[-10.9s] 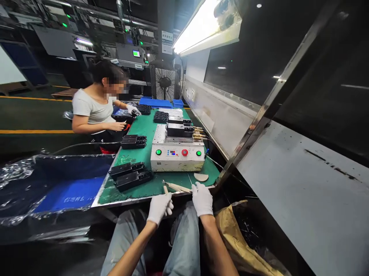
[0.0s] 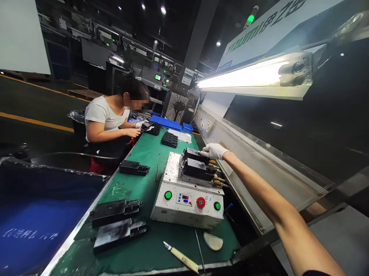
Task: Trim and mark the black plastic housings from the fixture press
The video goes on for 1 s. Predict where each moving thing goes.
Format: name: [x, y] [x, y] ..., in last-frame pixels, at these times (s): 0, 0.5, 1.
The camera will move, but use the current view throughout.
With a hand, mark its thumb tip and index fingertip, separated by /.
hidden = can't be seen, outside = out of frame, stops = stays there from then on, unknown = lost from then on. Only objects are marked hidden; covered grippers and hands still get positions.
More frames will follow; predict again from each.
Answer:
right hand: [199, 152]/[205, 154] [198, 154]/[204, 155] [200, 163]/[201, 163]

